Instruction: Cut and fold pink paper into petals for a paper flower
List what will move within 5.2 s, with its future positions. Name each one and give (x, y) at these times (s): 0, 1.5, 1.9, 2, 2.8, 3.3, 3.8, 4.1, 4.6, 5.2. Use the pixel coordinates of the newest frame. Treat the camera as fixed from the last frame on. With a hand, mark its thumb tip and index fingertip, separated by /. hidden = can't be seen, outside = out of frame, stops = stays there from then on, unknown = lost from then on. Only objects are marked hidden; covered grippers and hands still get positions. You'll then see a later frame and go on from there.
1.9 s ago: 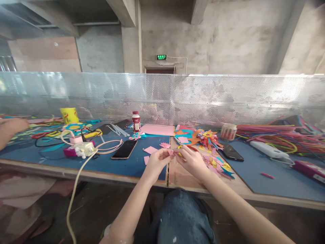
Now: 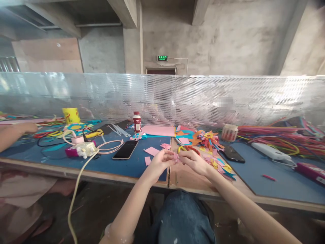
left hand: (177, 160)/(173, 155) (175, 159)/(175, 156) (174, 158)/(175, 156) (174, 158)/(175, 156) (175, 157)/(176, 155) (175, 158)/(175, 156) (176, 158)/(173, 155) (176, 156)/(176, 156) (174, 152)/(177, 153) (175, 156)/(176, 157)
right hand: (179, 157)/(185, 164) (179, 157)/(177, 156) (179, 156)/(177, 156) (179, 156)/(177, 157) (178, 155)/(176, 155) (177, 155)/(175, 157) (179, 154)/(180, 158) (180, 154)/(183, 158) (178, 159)/(176, 160) (180, 152)/(178, 156)

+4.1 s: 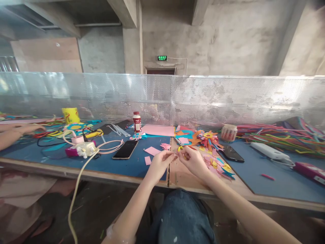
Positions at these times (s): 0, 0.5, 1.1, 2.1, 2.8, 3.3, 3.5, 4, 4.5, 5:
pink paper petal cutout: (177, 155) (174, 153) (176, 156) (176, 160) (174, 160) (175, 158) (175, 158) (172, 156) (175, 159) (172, 142)
left hand: (176, 155)/(176, 155) (174, 152)/(177, 153) (175, 155)/(176, 156) (178, 157)/(180, 162) (178, 157)/(180, 163) (176, 155)/(179, 159) (176, 155)/(179, 160) (171, 153)/(175, 158) (175, 156)/(178, 161) (173, 139)/(173, 146)
right hand: (180, 154)/(183, 158) (178, 159)/(176, 159) (180, 152)/(178, 155) (178, 156)/(180, 160) (179, 157)/(181, 160) (180, 156)/(179, 159) (180, 155)/(181, 160) (175, 155)/(177, 163) (176, 156)/(176, 159) (174, 142)/(174, 144)

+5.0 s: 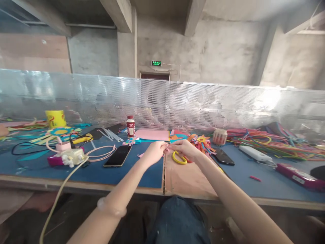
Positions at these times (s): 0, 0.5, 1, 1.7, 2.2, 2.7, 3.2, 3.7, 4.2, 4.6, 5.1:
pink paper petal cutout: (168, 148) (171, 139) (168, 141) (169, 140) (169, 142) (169, 141) (172, 141) (164, 150) (161, 155) stops
left hand: (168, 145)/(168, 151) (171, 138)/(171, 144) (170, 145)/(169, 147) (169, 142)/(169, 145) (169, 143)/(170, 145) (170, 142)/(169, 143) (170, 145)/(173, 143) (151, 135)/(151, 139) (158, 155)/(159, 153) stops
right hand: (169, 148)/(169, 149) (172, 139)/(177, 142) (169, 141)/(169, 144) (170, 140)/(172, 144) (171, 141)/(174, 145) (174, 139)/(171, 141) (172, 145)/(169, 141) (167, 151)/(168, 151) (170, 153)/(168, 155) (168, 154)/(166, 156) (166, 154)/(166, 156)

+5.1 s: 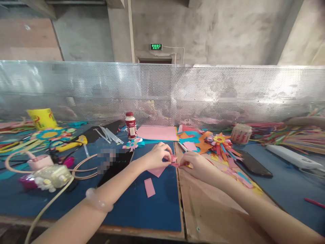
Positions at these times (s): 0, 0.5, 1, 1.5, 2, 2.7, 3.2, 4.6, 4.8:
pink paper petal cutout: (176, 165) (174, 166) (168, 166) (162, 167) (162, 167) (162, 167) (162, 167) (162, 167) (163, 162)
pink paper square: (157, 171) (157, 171) (157, 171) (157, 171) (157, 171) (157, 171) (157, 171) (156, 168) (155, 164)
left hand: (171, 163)/(170, 165) (169, 156)/(170, 156) (158, 158)/(157, 156) (166, 162)/(173, 157) (170, 165)/(171, 168) (155, 156)/(156, 159) (154, 154)/(156, 155) (150, 169)/(149, 166) (145, 166)/(147, 167)
right hand: (181, 166)/(181, 168) (182, 167)/(179, 168) (160, 184)/(156, 171) unknown

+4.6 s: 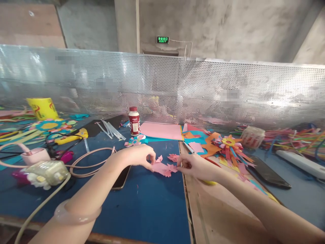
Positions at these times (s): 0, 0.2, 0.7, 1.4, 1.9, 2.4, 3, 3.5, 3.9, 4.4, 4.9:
pink paper square: (160, 169) (159, 164) (143, 175) (157, 210) (168, 189) (187, 169) (193, 163) (196, 161) (209, 168) (210, 163) (207, 166)
left hand: (153, 170)/(152, 166) (148, 166)/(151, 167) (137, 161)/(142, 164) (154, 191)/(156, 193) (158, 178)/(159, 178) (173, 166)/(172, 166) (177, 160)/(172, 162) (179, 166)/(176, 162) (189, 170)/(186, 167) (195, 171)/(187, 170) (195, 175)/(190, 173)
right hand: (178, 169)/(180, 168) (176, 168)/(177, 164) (172, 170)/(170, 166) (174, 152)/(173, 154) (180, 155)/(181, 158) (189, 161)/(192, 168) (187, 173)/(185, 165) (189, 166)/(192, 153) (192, 165)/(187, 168) (193, 162)/(192, 169) (193, 163)/(189, 168)

